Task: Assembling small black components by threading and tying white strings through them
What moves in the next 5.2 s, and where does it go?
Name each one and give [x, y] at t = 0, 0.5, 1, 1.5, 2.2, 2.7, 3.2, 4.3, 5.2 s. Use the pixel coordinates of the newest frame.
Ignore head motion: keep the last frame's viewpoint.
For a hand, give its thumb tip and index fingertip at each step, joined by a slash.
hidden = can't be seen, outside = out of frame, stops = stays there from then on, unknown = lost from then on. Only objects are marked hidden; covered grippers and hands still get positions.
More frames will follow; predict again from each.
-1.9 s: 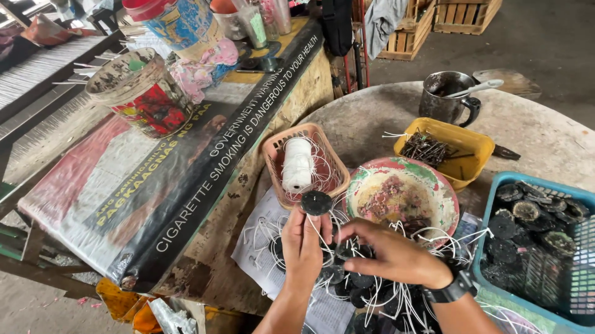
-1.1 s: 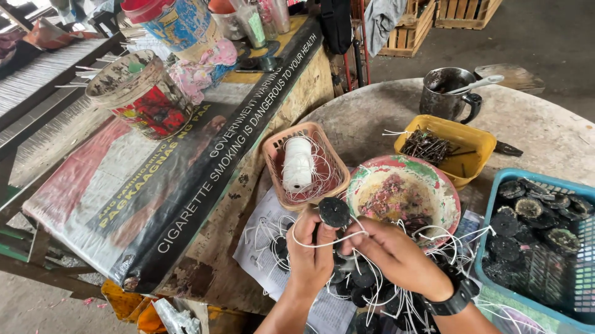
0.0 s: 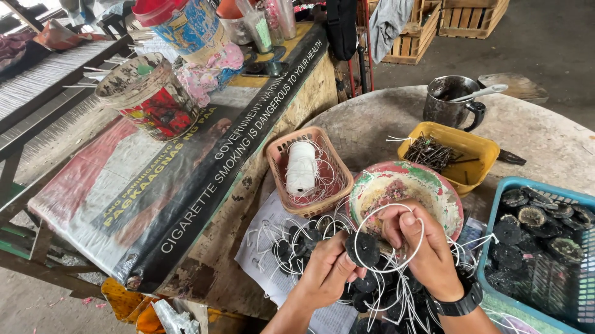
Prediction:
black round disc: [363, 249] [325, 253] [313, 237] [357, 244] [396, 221] [454, 204] [565, 204] [477, 182] [450, 193]
short white string: [390, 232] [366, 235] [389, 229] [434, 231] [442, 226] [449, 221] [542, 224] [484, 199] [455, 206]
left hand: [356, 254]/[360, 264] [327, 256]/[338, 267] [311, 250]/[320, 258] [351, 257]/[365, 256] [396, 239]/[405, 248] [438, 234]/[425, 237] [416, 216]/[410, 225] [413, 185]/[418, 172] [445, 191]/[443, 186]
right hand: [405, 217]/[379, 217] [402, 218]/[386, 218] [456, 230]/[430, 219] [525, 200]/[504, 182] [404, 232]/[392, 210] [468, 216]/[456, 192] [573, 218]/[558, 187] [496, 182]/[480, 166] [462, 191]/[456, 179]

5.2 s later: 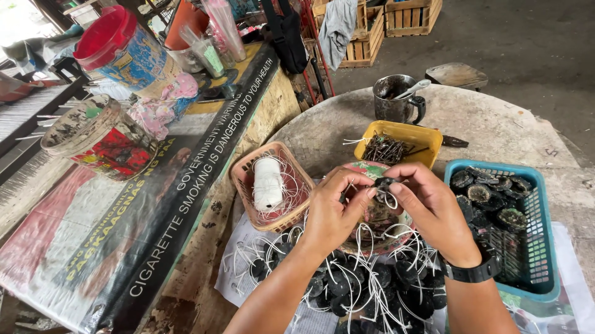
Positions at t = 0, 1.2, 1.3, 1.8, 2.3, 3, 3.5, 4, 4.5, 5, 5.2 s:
black round disc: [384, 186] [359, 208] [357, 216] [297, 274] [316, 323] [311, 316] [314, 325] stops
black round disc: [512, 218] [512, 218] [512, 218] [512, 218] [512, 218] [512, 218] [494, 206] [474, 194] [451, 179] [343, 214] [337, 213]
short white string: [390, 199] [382, 208] [381, 212] [320, 251] [331, 313] hidden hidden hidden hidden hidden hidden
left hand: [374, 186]/[373, 182] [343, 203]/[337, 191] [340, 210]/[334, 199] [271, 272]/[271, 258] [303, 327]/[306, 319] [320, 316]/[313, 307] [308, 329]/[303, 302] [300, 322]/[304, 301] [311, 288]/[319, 292] [328, 239]/[333, 235] [323, 234]/[326, 232]
right hand: [396, 183]/[390, 172] [401, 181]/[380, 172] [402, 180]/[384, 173] [350, 221]/[340, 207] [454, 185]/[454, 182] [505, 199]/[513, 191] [489, 211]/[501, 199] [496, 217]/[501, 202] [463, 191]/[462, 184] [358, 220]/[365, 214] [350, 223]/[360, 218]

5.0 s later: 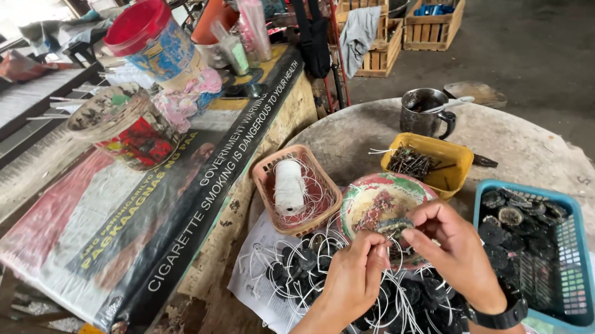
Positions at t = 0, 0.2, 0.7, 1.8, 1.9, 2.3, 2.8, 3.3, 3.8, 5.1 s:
black round disc: [394, 225] [386, 224] [358, 232] [293, 329] [303, 328] [306, 329] [309, 330] [312, 331] [341, 265] [343, 220]
short white string: hidden hidden hidden hidden hidden hidden [277, 197] [332, 215] [377, 260] [442, 229]
thin metal hook needle: [388, 241] [382, 234] [360, 242] hidden hidden hidden hidden hidden hidden [341, 237]
left hand: [380, 250]/[384, 246] [375, 244]/[376, 242] [353, 249]/[359, 252] [301, 327]/outside [312, 330]/[309, 333] [313, 330]/outside [313, 331]/outside [313, 333]/[314, 330] [359, 281]/[346, 262] [351, 242]/[349, 232]
right hand: [407, 233]/[415, 228] [399, 235]/[410, 231] [380, 241]/[391, 234] [299, 218]/[298, 216] [290, 205]/[292, 205] [280, 218]/[281, 217] [265, 184]/[264, 195] [349, 215]/[339, 218] [370, 265]/[372, 267] [506, 213]/[493, 212]

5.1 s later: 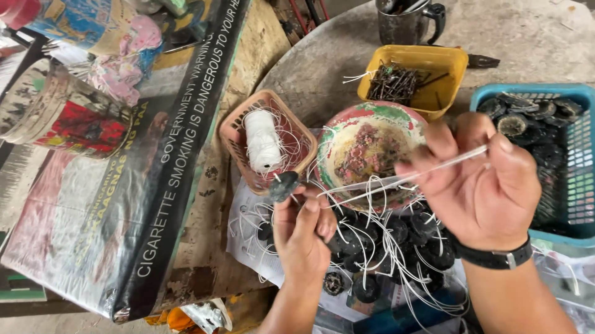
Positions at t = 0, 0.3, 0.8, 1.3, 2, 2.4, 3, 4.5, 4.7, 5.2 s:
black round disc: [284, 186] [280, 194] [330, 202] [321, 205] [318, 194] [335, 191] [424, 155] [425, 136] [420, 133] [403, 135]
short white string: [400, 178] [327, 205] [339, 188] [339, 190] [334, 189] [348, 207] [447, 171] [449, 142] [444, 140] [426, 146]
left hand: [309, 202]/[303, 193] [305, 204]/[299, 198] [329, 214]/[337, 215] [319, 219]/[327, 222] [316, 202]/[324, 204] [332, 213]/[338, 215] [350, 164]/[346, 162] [373, 156]/[381, 147] [385, 167]/[399, 156] [386, 153]/[394, 150]
right hand: [482, 143]/[462, 146] [353, 201]/[343, 190] [353, 184]/[338, 174] [362, 185]/[347, 177] [340, 209]/[330, 183] [349, 197]/[332, 177] [431, 169]/[419, 144] [439, 134]/[431, 117] [434, 133]/[433, 119] [423, 139]/[411, 122]

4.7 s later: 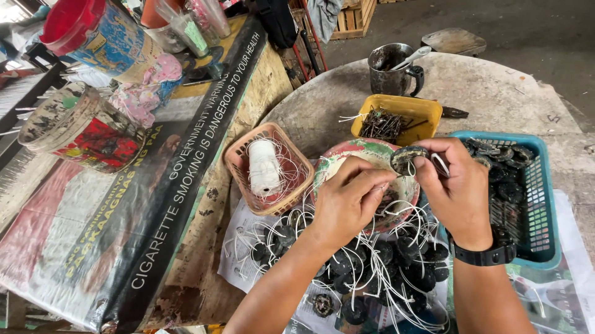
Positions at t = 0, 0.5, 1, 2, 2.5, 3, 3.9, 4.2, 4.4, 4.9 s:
black round disc: [409, 159] [396, 158] [397, 166] [375, 291] hidden hidden hidden hidden hidden hidden
black round disc: [510, 192] [510, 192] [510, 192] hidden hidden hidden [423, 176] [379, 201] [373, 197] [354, 211]
short white string: [428, 165] [414, 168] [414, 173] hidden hidden hidden hidden hidden hidden hidden
thin metal hook needle: hidden hidden hidden hidden hidden hidden [365, 233] [367, 211] [363, 208] hidden
left hand: [382, 182]/[393, 173] [383, 170]/[389, 168] [387, 173]/[382, 165] [380, 302]/[372, 291] [365, 312]/[354, 301] unknown
right hand: [420, 159]/[419, 148] [411, 162]/[402, 149] [407, 169]/[394, 151] [445, 155]/[439, 148] [513, 162]/[515, 153] [506, 181]/[512, 174] [436, 170]/[424, 167] [389, 191]/[376, 185] [381, 194]/[361, 186] [370, 203]/[346, 198]

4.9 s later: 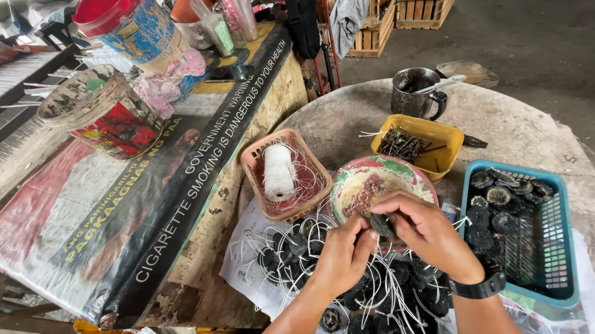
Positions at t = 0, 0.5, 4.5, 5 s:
black round disc: [381, 225] [352, 280] hidden hidden
spool of white string: [279, 172] [279, 172] [264, 187] [213, 93]
left hand: [373, 232]/[373, 235] [345, 288]/[348, 293] unknown
right hand: [394, 219]/[371, 211] [396, 215]/[378, 197] [229, 180]/[261, 164] [202, 110]/[205, 51]

